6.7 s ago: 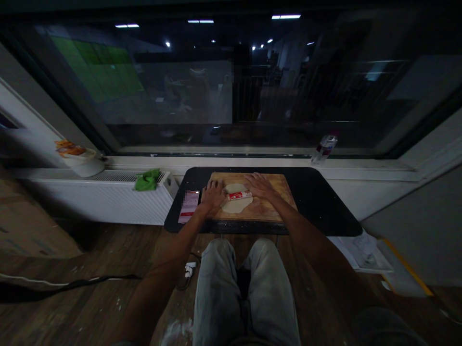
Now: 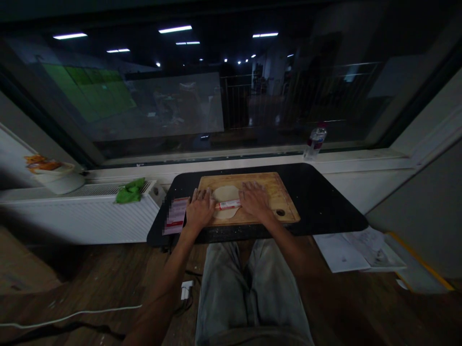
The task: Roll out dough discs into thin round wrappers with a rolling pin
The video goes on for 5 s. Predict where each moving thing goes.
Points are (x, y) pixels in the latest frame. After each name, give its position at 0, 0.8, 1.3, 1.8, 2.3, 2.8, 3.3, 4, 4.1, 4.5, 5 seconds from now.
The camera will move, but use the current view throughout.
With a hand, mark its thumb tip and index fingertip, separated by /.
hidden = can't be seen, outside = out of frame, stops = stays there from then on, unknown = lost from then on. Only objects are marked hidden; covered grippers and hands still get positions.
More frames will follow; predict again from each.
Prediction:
wooden rolling pin with red and white label: (228, 205) (230, 204) (233, 207) (231, 200) (232, 202) (234, 209) (234, 204) (254, 187) stops
left hand: (211, 198)/(209, 189) (215, 201)/(214, 195) (218, 202)/(218, 202) (217, 189)/(215, 188) (218, 194)/(215, 190) (219, 208)/(216, 199) (220, 206)/(214, 192) (230, 213)/(226, 199) (225, 213)/(224, 197) (218, 211)/(223, 209) (218, 211)/(223, 208)
right hand: (240, 190)/(241, 183) (237, 187)/(237, 180) (244, 196)/(248, 190) (242, 187)/(244, 182) (241, 189)/(243, 182) (246, 200)/(248, 191) (248, 205)/(243, 198) (263, 193)/(261, 186) (263, 193)/(262, 186) (264, 194)/(260, 183) (236, 210)/(230, 210)

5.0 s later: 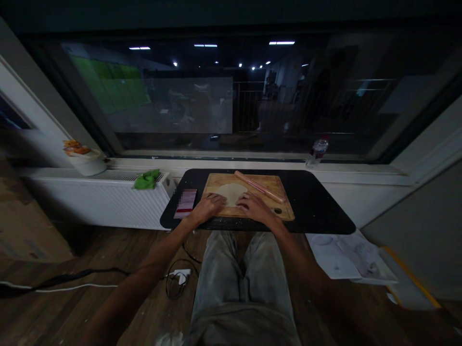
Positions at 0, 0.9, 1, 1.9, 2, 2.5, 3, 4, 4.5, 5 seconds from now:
flat round dough wrapper: (231, 194) (231, 193) (232, 193) (233, 193) (232, 193) (231, 194) (231, 195) (237, 197) (254, 200) (254, 201)
left hand: (222, 205)/(226, 204) (221, 201)/(223, 202) (220, 200)/(223, 201) (220, 202)/(222, 204) (219, 203)/(221, 205) (217, 205)/(220, 207) (222, 208)/(225, 211) (223, 200)/(224, 194) (243, 205)/(242, 189) (238, 201)/(238, 200)
right hand: (238, 206)/(233, 205) (225, 202)/(224, 200) (225, 201)/(223, 199) (228, 204)/(223, 204) (228, 204)/(222, 203) (230, 208)/(220, 205) (242, 205)/(237, 208) (261, 187)/(259, 181) (261, 190)/(256, 182) (264, 192)/(260, 185)

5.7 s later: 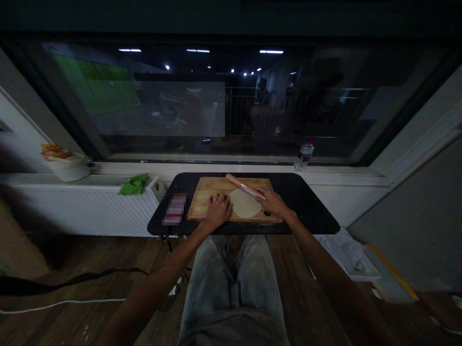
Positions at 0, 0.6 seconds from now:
left hand: (231, 204)/(231, 199) (217, 189)/(221, 188)

